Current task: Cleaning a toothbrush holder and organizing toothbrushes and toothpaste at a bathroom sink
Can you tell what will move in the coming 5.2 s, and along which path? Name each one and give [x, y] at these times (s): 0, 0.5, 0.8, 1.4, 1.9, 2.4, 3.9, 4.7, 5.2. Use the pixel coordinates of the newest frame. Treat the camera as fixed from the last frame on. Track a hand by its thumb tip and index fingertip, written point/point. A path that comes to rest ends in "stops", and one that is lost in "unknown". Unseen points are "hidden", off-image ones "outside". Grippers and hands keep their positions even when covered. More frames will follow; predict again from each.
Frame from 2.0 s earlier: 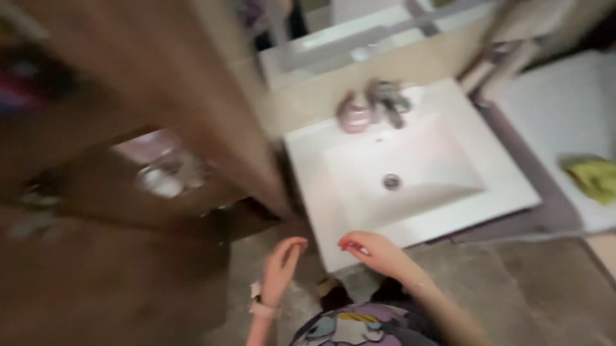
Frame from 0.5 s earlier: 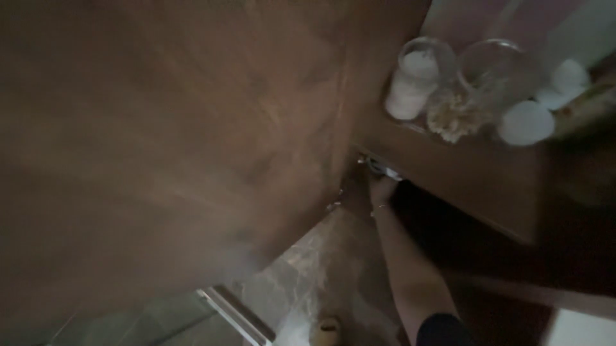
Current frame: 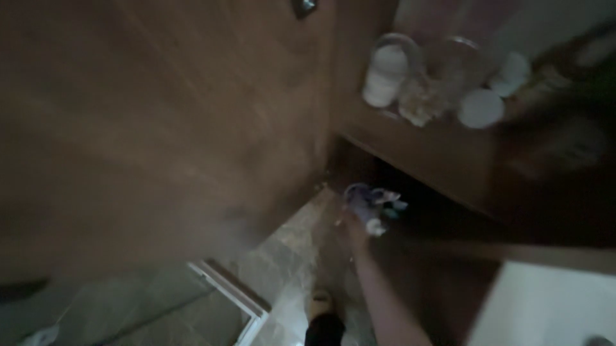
gray toothbrush holder cup: [358, 202] [383, 331] outside outside outside outside outside outside outside
bunch of toothbrushes and toothpaste: [378, 208] outside outside outside hidden outside outside stops
left hand: outside/[310, 309] outside/[376, 306] outside outside outside outside outside outside outside
right hand: [355, 215]/[349, 212] outside/[395, 314] outside outside unknown

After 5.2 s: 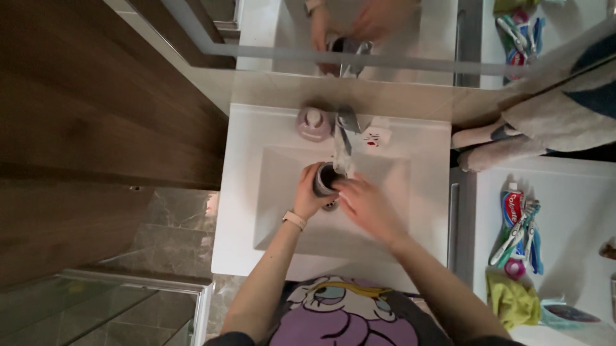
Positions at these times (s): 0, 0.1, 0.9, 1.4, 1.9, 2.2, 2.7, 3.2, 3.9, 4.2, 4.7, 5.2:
left hand: [338, 199]/[322, 163] [336, 201]/[324, 165] [326, 192]/[325, 162] [328, 200]/[326, 166] [315, 161]/[308, 165] [325, 167]/[313, 155] [328, 174]/[317, 157] [321, 173]/[310, 163] [316, 163]/[308, 155] [310, 160]/[309, 165] [305, 169]/[312, 159] [311, 163]/[320, 169]
right hand: [338, 196]/[337, 190] [327, 198]/[333, 194] [318, 183]/[325, 191] [324, 168]/[319, 172] [319, 177]/[325, 180] [328, 163]/[329, 167] [326, 165]/[323, 168] [325, 169]/[325, 174] [331, 168]/[330, 168] [313, 184]/[320, 182] [335, 160]/[323, 166] [315, 194]/[321, 181]

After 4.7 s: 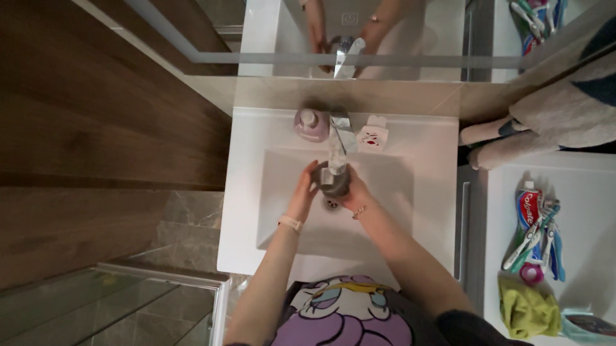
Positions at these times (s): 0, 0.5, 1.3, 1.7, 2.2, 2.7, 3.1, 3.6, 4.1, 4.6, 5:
gray toothbrush holder cup: [332, 180] [322, 185] [325, 189] [321, 185] [322, 181] [323, 188] [332, 183] [327, 180] [324, 175] [325, 180] [306, 154]
left hand: [306, 172]/[315, 161] [314, 165]/[325, 170] [325, 164]/[325, 167] [319, 171]/[311, 168] [321, 171]/[312, 164] [322, 163]/[328, 169] [303, 180]/[298, 172] [304, 196]/[303, 191] [329, 177]/[315, 172] [319, 177]/[309, 181] [297, 147]/[291, 155]
right hand: [339, 161]/[328, 167] [319, 196]/[325, 182] [325, 174]/[326, 182] [322, 179]/[326, 187] [322, 176]/[323, 179] [321, 174]/[322, 180] [344, 163]/[333, 176] [326, 196]/[331, 193] [338, 202]/[326, 182] [328, 208]/[328, 193] [307, 113]/[318, 117]

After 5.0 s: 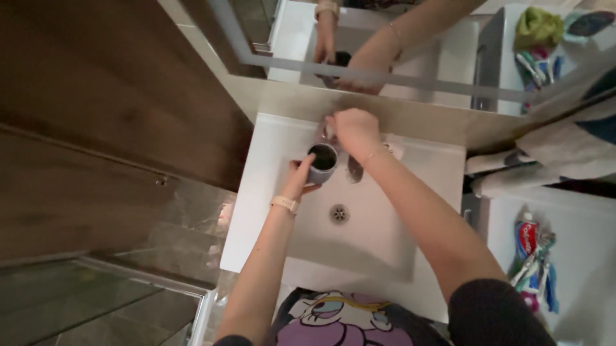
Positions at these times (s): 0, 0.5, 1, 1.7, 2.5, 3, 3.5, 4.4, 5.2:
gray toothbrush holder cup: [321, 162] [324, 156] [324, 152] [320, 157] [332, 209] [330, 207] [333, 209] [326, 202] [334, 210]
left hand: [315, 154]/[306, 163] [315, 139]/[309, 153] [314, 138]/[310, 152] [312, 149]/[306, 156] [328, 201]/[316, 201] [326, 203]/[314, 205] [330, 206]/[317, 200] [330, 200]/[313, 195] [331, 206]/[315, 203]
right hand: [330, 123]/[340, 128] [324, 123]/[335, 122] [325, 121]/[334, 118] [324, 117]/[333, 111] [323, 228]/[328, 207] [321, 225]/[325, 217] [327, 236]/[328, 222] [336, 221]/[331, 207] [327, 227]/[330, 219]

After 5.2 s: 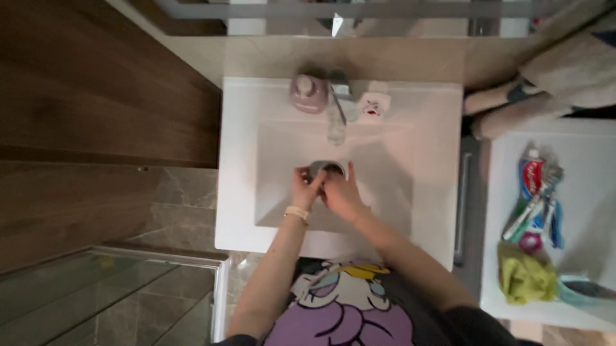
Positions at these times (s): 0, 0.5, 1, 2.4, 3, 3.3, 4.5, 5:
gray toothbrush holder cup: [326, 174] [324, 176] [311, 162] [293, 156] [301, 126] [306, 121] [293, 128] [305, 169]
left hand: [322, 171]/[306, 169] [307, 163]/[308, 166] [298, 148]/[288, 156] [276, 138]/[276, 146] [279, 108]/[296, 119] [283, 106]/[305, 117] [273, 110]/[292, 116] [289, 148]/[299, 151]
right hand: [320, 193]/[322, 185] [316, 195]/[325, 195] [360, 189]/[357, 181] [347, 153]/[346, 145] [285, 74]/[285, 72] [290, 75]/[295, 82] [282, 73]/[289, 70] [299, 198]/[302, 182]

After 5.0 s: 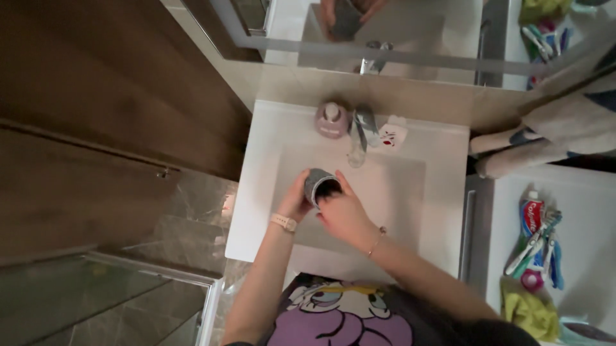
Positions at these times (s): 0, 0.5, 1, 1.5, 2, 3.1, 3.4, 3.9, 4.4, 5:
gray toothbrush holder cup: [321, 187] [331, 190] [335, 184] [338, 193] [325, 199] [336, 198] [337, 199] [335, 197] [330, 196] [330, 198]
left hand: [309, 166]/[317, 170] [316, 172]/[325, 177] [321, 166]/[334, 171] [321, 172]/[330, 175] [312, 181]/[321, 184] [324, 181]/[329, 187] [319, 182]/[326, 186] [318, 180]/[321, 182] [320, 173]/[315, 174] [317, 178]/[319, 180]
right hand: [317, 212]/[321, 197] [313, 212]/[326, 203] [331, 201]/[336, 193] [327, 208]/[338, 196] [323, 224]/[331, 206] [321, 218]/[337, 204] [320, 211]/[332, 204] [326, 202]/[330, 203] [329, 220]/[334, 205] [316, 228]/[329, 220]

